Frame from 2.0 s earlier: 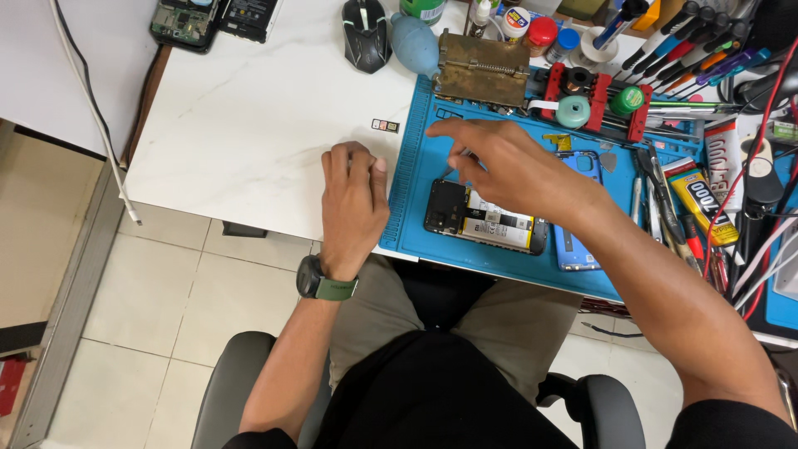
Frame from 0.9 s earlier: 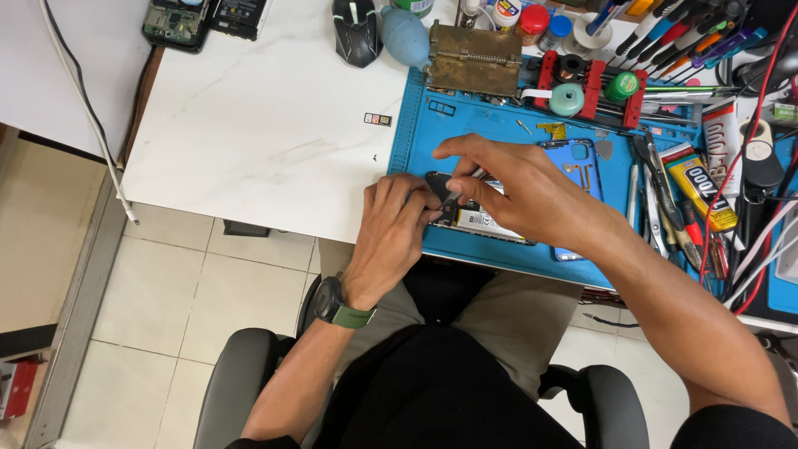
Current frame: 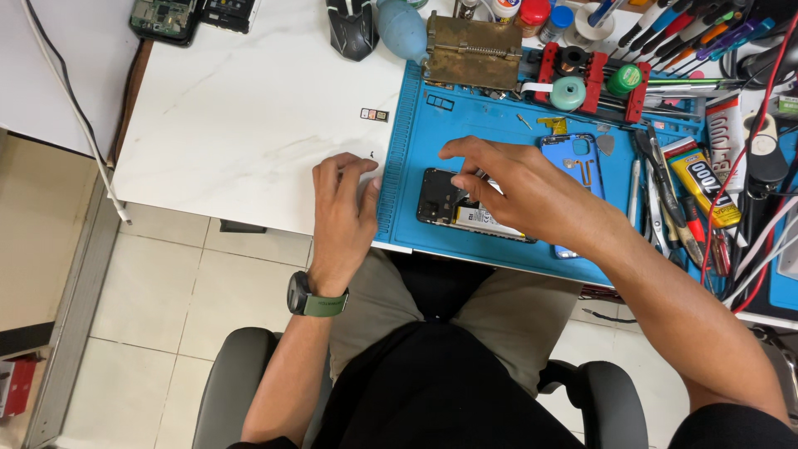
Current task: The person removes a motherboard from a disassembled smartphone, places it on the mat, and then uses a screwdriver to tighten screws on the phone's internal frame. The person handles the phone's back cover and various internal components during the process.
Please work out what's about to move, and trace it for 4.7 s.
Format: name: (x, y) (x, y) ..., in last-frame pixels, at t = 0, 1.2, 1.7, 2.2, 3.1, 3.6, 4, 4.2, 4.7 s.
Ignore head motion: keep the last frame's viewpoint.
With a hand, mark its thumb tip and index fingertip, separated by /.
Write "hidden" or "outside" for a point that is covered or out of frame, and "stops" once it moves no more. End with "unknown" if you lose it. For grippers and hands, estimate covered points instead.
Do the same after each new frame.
silver precision screwdriver with red cap: (474, 178) (513, 191) (512, 193) (510, 194) hidden hidden hidden (470, 171) (469, 181)
left hand: (376, 180)/(377, 167) (365, 169)/(365, 155) (365, 166)/(365, 154) (364, 168)/(365, 157) (368, 158)/(373, 158) (375, 150)/(367, 155) (427, 191)/(417, 196) (438, 201)/(425, 202) (435, 206)/(420, 207)
right hand: (464, 181)/(440, 153) (523, 174)/(528, 162) (519, 179)/(524, 164) (520, 178)/(525, 165) (462, 199)/(441, 163) (462, 190)/(446, 156) (467, 194)/(434, 155) (470, 171)/(451, 129) (465, 172)/(455, 139)

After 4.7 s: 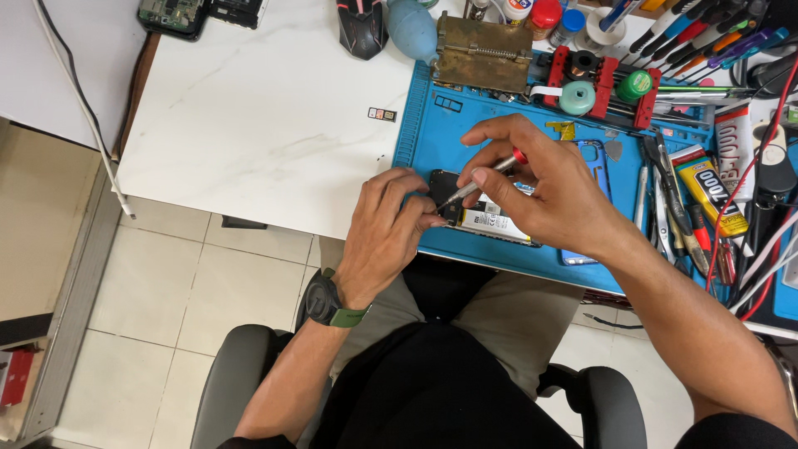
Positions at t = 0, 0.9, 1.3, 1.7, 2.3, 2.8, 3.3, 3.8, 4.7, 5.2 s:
silver precision screwdriver with red cap: (479, 183) (455, 196) (454, 192) (450, 192) (449, 194) (449, 195) (451, 192) (448, 190) hidden hidden
left hand: (442, 207)/(427, 208) (439, 213)/(424, 206) (402, 193)/(394, 178) (389, 207)/(392, 204) (418, 217)/(411, 216) (427, 218)/(422, 218) (424, 221)/(418, 214) (422, 224)/(413, 216) (437, 231)/(430, 233) (423, 225)/(418, 226)
right hand: (475, 174)/(466, 141) (452, 205)/(429, 168) (446, 203)/(423, 169) (441, 206)/(418, 171) (432, 199)/(412, 178) (448, 197)/(424, 168) (446, 194)/(419, 168) (444, 198)/(417, 173) (423, 205)/(415, 186) (445, 215)/(409, 192)

